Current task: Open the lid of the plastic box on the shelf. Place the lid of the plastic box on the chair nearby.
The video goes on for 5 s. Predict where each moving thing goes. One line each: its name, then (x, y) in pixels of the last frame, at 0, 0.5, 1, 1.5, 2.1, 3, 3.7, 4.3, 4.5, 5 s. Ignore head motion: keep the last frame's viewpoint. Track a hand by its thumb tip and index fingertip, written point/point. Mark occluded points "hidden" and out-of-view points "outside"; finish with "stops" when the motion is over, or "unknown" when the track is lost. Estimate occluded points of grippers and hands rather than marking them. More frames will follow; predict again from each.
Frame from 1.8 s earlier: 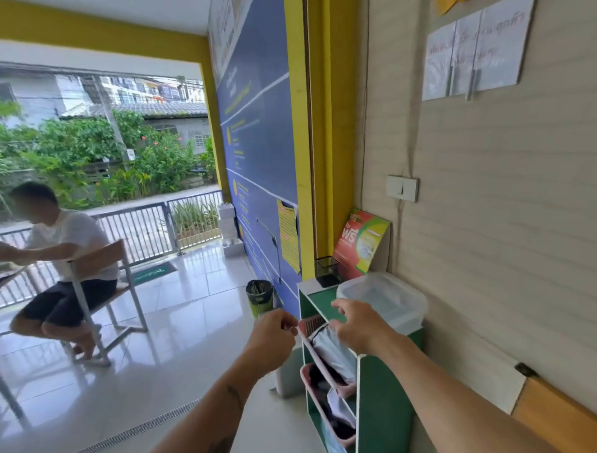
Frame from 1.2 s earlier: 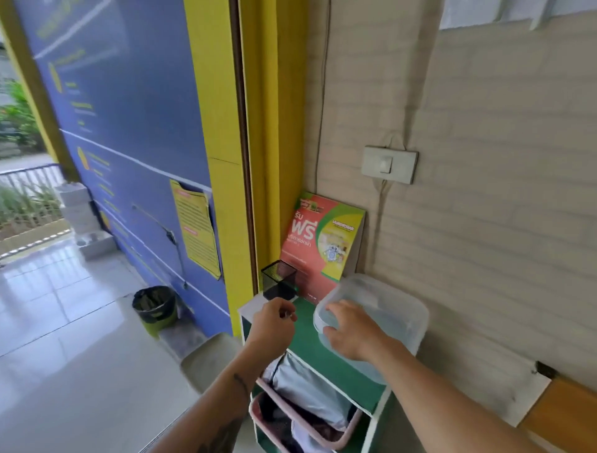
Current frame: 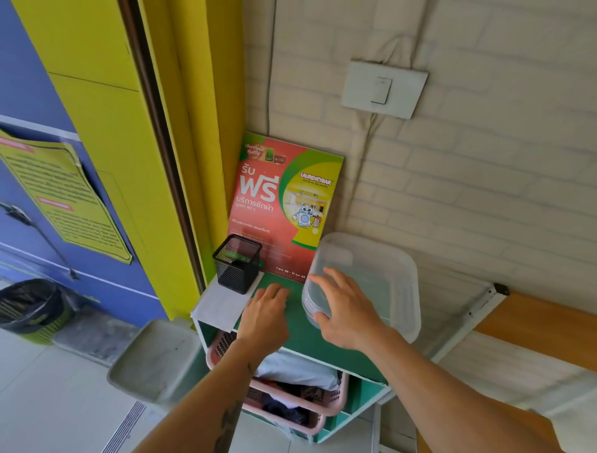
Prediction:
translucent square plastic lid: (364, 283) (364, 283) (364, 283) (363, 282) (364, 279) (364, 282) (369, 276) (422, 298) (464, 315) (582, 421)
left hand: (279, 316)/(289, 292) (288, 306)/(291, 295) (301, 308)/(306, 300) (304, 310)/(306, 300) (307, 308)/(306, 300) (333, 286)/(320, 257) (341, 275)/(326, 248) (397, 302)/(382, 269) (449, 327)/(430, 287) (589, 432)/(545, 379)
right hand: (315, 310)/(312, 272) (318, 316)/(327, 268) (316, 319)/(329, 270) (317, 318)/(329, 275) (323, 298)/(340, 280) (387, 297)/(409, 273) (394, 281)/(409, 261) (460, 314)/(482, 297) (513, 340)/(530, 319) outside

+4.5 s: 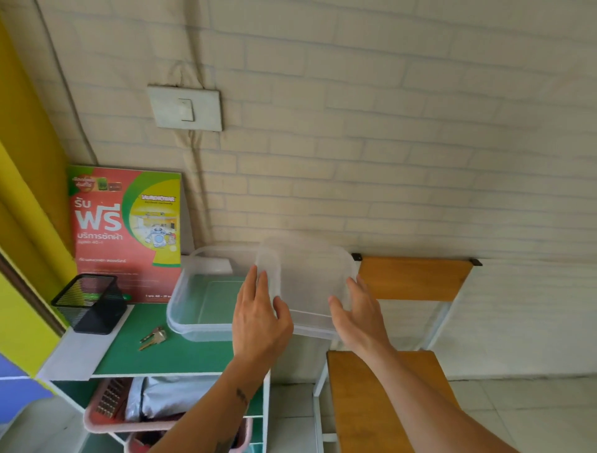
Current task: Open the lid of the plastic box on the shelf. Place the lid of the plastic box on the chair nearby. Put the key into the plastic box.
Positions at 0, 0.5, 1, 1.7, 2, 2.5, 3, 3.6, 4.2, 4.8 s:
small bunch of metal keys: (153, 338) (153, 338) (153, 338) (153, 338) (153, 338) (153, 338) (153, 338) (162, 334) (170, 330) (152, 274)
translucent square plastic lid: (306, 286) (408, 341) (404, 391) (392, 409) (387, 404) stops
left hand: (284, 299)/(267, 270) (399, 346)/(370, 317) (393, 393)/(375, 363) (375, 411)/(365, 395) (372, 384)/(377, 374) (323, 331)/(335, 320) (200, 294)/(217, 286) (153, 329)/(164, 315) (164, 332)/(164, 330) (155, 265)/(160, 270)
right hand: (336, 294)/(353, 273) (436, 350)/(443, 330) (423, 402)/(428, 386) (409, 415)/(412, 397) (412, 386)/(409, 367) (366, 324)/(363, 304) (267, 294)/(277, 276) (251, 291)/(273, 271) stops

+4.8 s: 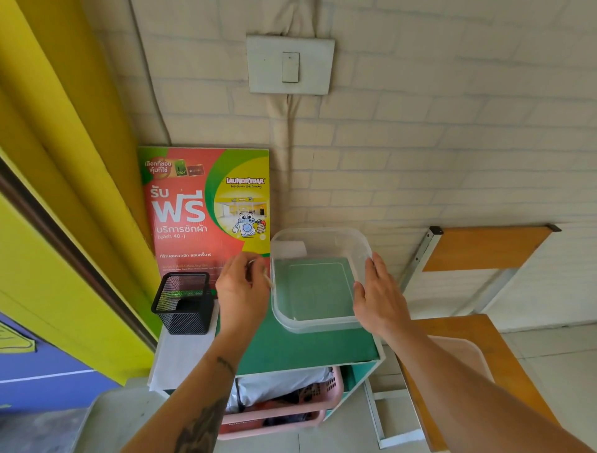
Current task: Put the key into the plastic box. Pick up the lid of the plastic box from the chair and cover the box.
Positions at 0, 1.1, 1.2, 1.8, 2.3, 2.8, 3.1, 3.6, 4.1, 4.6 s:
small bunch of metal keys: (250, 269) (328, 294) stops
translucent square plastic lid: (459, 361) (459, 361) (459, 361) (459, 361) (459, 361) (459, 361) (462, 373) (478, 367) (507, 313) (445, 260)
left hand: (258, 260)/(265, 264) (314, 272)/(326, 266) (314, 270)/(325, 265) (420, 289)/(443, 287) (490, 360)/(476, 342) (458, 390)/(438, 363) (451, 394)/(437, 369) (456, 371)/(446, 352) (475, 322)/(469, 293) (403, 271)/(395, 237)
right hand: (354, 280)/(368, 255) (355, 281)/(369, 254) (355, 281)/(367, 253) (464, 299)/(467, 276) (527, 375)/(520, 357) (496, 390)/(495, 376) (486, 388)/(486, 374) (498, 380)/(504, 371) (545, 335)/(546, 321) (480, 280)/(490, 261)

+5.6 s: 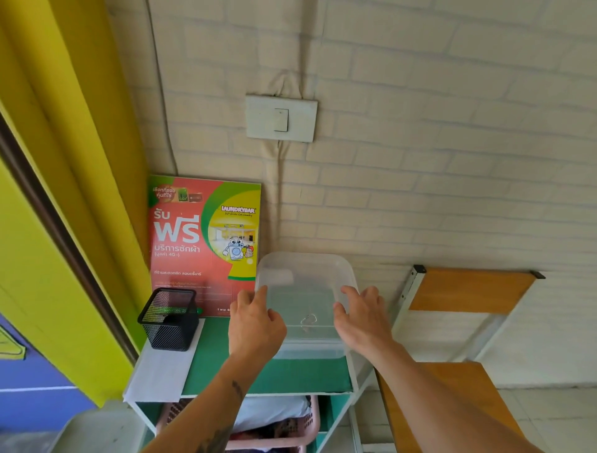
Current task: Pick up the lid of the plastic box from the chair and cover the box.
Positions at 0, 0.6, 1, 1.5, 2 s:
left hand: (269, 311)/(264, 286) (276, 300)/(271, 277) (302, 291)/(295, 262) (303, 298)/(294, 267) (301, 298)/(294, 269)
right hand: (337, 298)/(344, 282) (338, 300)/(342, 281) (326, 285)/(334, 258) (321, 294)/(332, 266) (321, 295)/(332, 268)

